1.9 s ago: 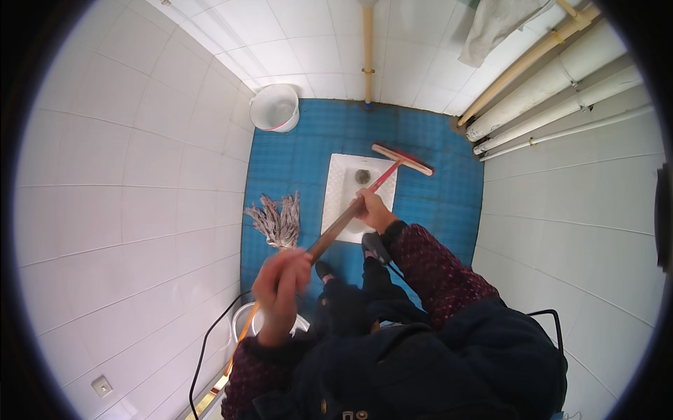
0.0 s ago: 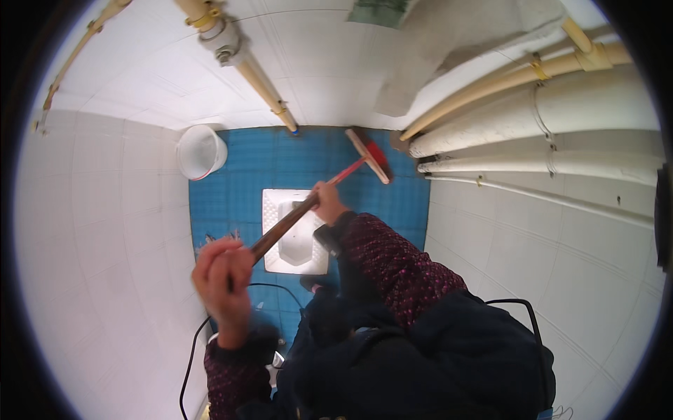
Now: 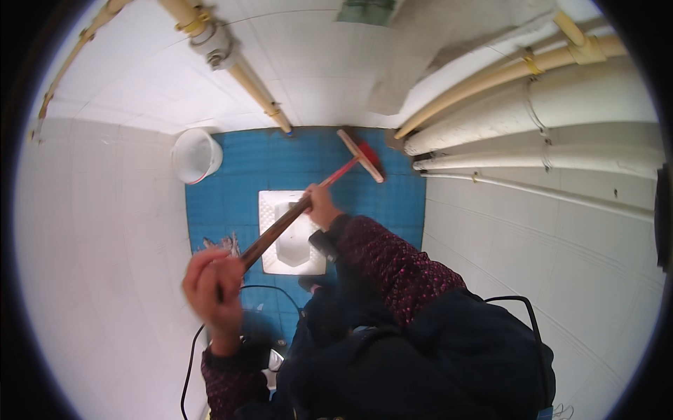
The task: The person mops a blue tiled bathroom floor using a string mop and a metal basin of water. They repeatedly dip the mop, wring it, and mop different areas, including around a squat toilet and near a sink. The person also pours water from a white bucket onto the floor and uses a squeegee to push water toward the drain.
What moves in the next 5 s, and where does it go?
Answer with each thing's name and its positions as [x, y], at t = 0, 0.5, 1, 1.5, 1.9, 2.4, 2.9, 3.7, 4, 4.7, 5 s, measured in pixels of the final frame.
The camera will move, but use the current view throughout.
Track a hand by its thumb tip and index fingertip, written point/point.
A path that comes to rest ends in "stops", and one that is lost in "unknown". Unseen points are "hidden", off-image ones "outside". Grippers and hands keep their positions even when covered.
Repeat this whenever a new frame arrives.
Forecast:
red broom with long handle: [327, 183] [395, 204] [346, 163] [266, 174] [234, 205] [228, 248] [257, 271] [240, 318] [248, 350] [262, 361] [275, 338]
left hand: [216, 266]/[226, 254] [308, 198]/[324, 204] [231, 188]/[251, 191] [149, 280]/[161, 274] [145, 320]/[153, 313] [164, 362]/[170, 354] [209, 361]/[216, 357] [235, 408]/[237, 401] outside outside [269, 411]/[266, 407]
right hand: [305, 190]/[306, 192] [364, 209]/[371, 204] [327, 179]/[333, 174] [276, 186]/[278, 188] [248, 213]/[250, 215] [243, 249]/[247, 252] [273, 269]/[277, 266] [267, 311]/[268, 307] [269, 333]/[273, 331] [285, 338]/[287, 339] [294, 303]/[295, 302]

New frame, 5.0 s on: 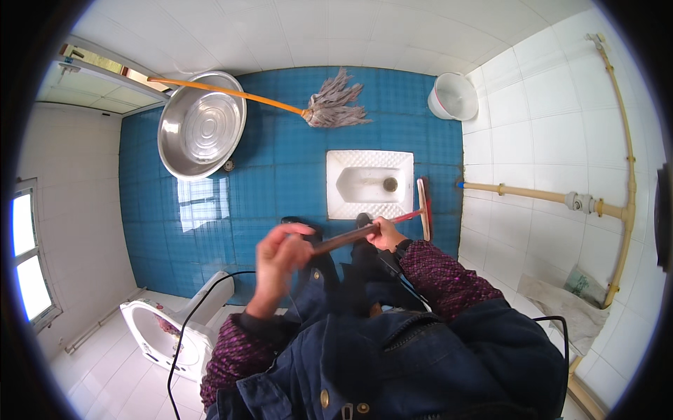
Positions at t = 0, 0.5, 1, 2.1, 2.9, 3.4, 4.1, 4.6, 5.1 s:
red broom with long handle: [387, 223] [305, 217] [259, 175] [147, 199] [94, 234] [88, 221] [100, 145] [99, 135] [74, 113]
left hand: [292, 234]/[303, 228] [118, 255]/[126, 248] [104, 249]/[108, 240] [69, 221]/[59, 205] [52, 230]/[50, 228] [48, 206]/[46, 207] [55, 130]/[54, 133] [54, 117]/[52, 118] unknown
right hand: [373, 219]/[374, 221] [270, 218]/[273, 221] [214, 191]/[219, 196] [82, 217]/[87, 215] [77, 76]/[84, 61] [86, 71]/[91, 62] [152, 131]/[159, 128] [173, 176]/[182, 173] [123, 173]/[133, 168]

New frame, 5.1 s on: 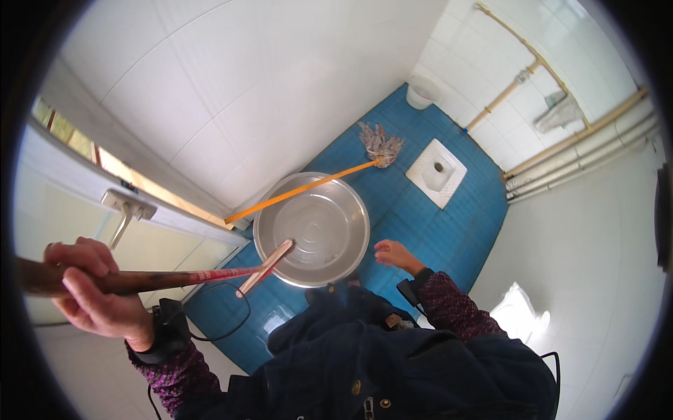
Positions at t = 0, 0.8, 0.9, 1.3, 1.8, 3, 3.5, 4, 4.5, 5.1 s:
red broom with long handle: [189, 278] [476, 204] [491, 226] [499, 269] [462, 251] stops
white plastic bucket: [422, 92] [422, 92] [422, 92] [422, 92] [422, 92] [422, 92] [423, 95] [417, 106] [406, 123] [374, 184]
left hand: [67, 268]/[76, 260] [467, 146]/[469, 133] [446, 151]/[445, 144] [390, 150]/[388, 150] [396, 90]/[393, 90] [421, 98]/[417, 100] [417, 92]/[409, 92] [411, 110]/[407, 110] [417, 136]/[409, 140] [401, 207]/[389, 218]
right hand: [377, 255]/[375, 248] [496, 184]/[497, 183] [512, 204]/[513, 205] [523, 252]/[520, 252] [519, 146]/[517, 147] [450, 82]/[450, 84] [438, 103]/[439, 104] [436, 108]/[432, 106] [426, 106]/[416, 106] [389, 151]/[377, 156]

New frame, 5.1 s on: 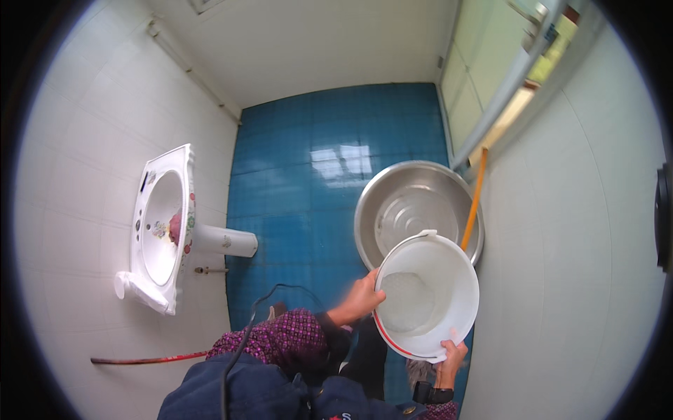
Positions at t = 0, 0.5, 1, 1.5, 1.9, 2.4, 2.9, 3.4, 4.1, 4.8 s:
white plastic bucket: [426, 297] [411, 215] [290, 125] [237, 139] [291, 126] [379, 95] [392, 102] [367, 80] [407, 97] [373, 95]
left hand: [382, 292]/[383, 270] [367, 203]/[370, 212] [260, 140]/[264, 144] [207, 166]/[209, 169] [261, 121]/[263, 124] [362, 79]/[362, 79] [375, 83]/[378, 83] [359, 70]/[364, 70] [399, 72]/[407, 70] [385, 102]/[391, 105]
right hand: [445, 343]/[450, 328] [450, 232]/[451, 232] [320, 123]/[322, 124] [266, 131]/[268, 131] [316, 128]/[318, 132] [393, 119]/[393, 120] [396, 129]/[399, 134] [341, 82]/[352, 83] [372, 94]/[373, 92] [358, 86]/[361, 90]

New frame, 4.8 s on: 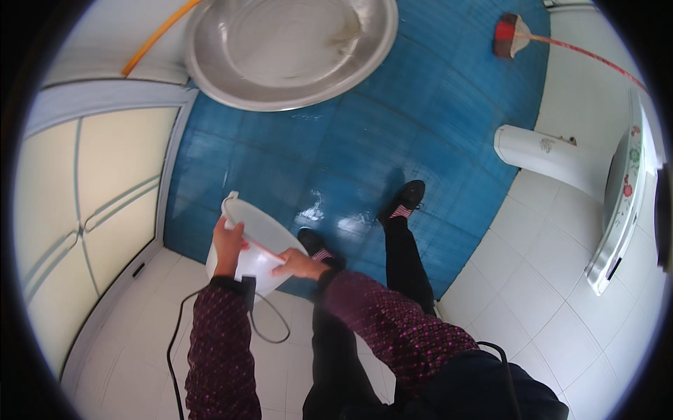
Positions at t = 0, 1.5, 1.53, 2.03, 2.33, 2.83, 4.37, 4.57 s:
white plastic bucket: [256, 247] [527, 30] [530, 27] [532, 0] outside hidden hidden hidden
left hand: [241, 224]/[234, 216] [431, 3]/[410, 2] outside outside outside outside outside unknown
right hand: [275, 276]/[273, 266] [544, 60]/[543, 58] [545, 54]/[545, 52] [540, 6]/[536, 4] outside unknown

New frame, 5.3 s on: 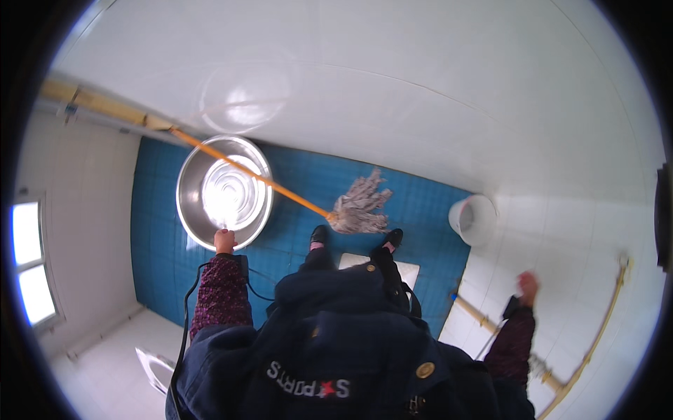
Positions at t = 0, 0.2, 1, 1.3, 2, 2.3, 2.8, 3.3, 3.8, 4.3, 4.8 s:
large metal basin: [225, 192] [225, 192] [225, 192] [225, 192] [226, 198] [219, 198] [195, 203] [167, 269] [136, 306] [126, 297] [120, 302]
string mop with orange handle: [328, 215] [328, 215] [328, 215] [328, 215] [328, 211] [323, 205] [347, 212] [343, 219] [349, 211] [244, 199] [120, 201]
left hand: [231, 233]/[230, 232] [222, 256]/[218, 257] [233, 284]/[229, 285] [237, 278]/[233, 279] [253, 244]/[255, 252] [239, 247]/[243, 252] [181, 233]/[184, 233] [146, 296]/[147, 299] [122, 342]/[117, 342] [127, 325]/[121, 321] [129, 326]/[122, 322]
right hand: [528, 275]/[526, 272] [437, 264]/[435, 259] [309, 206]/[308, 202] [275, 191]/[276, 185] [260, 180]/[264, 171] [269, 187]/[270, 183] [313, 201]/[316, 195] [327, 206]/[324, 206] [336, 197]/[337, 200] [165, 198]/[166, 204] [79, 196]/[83, 203]

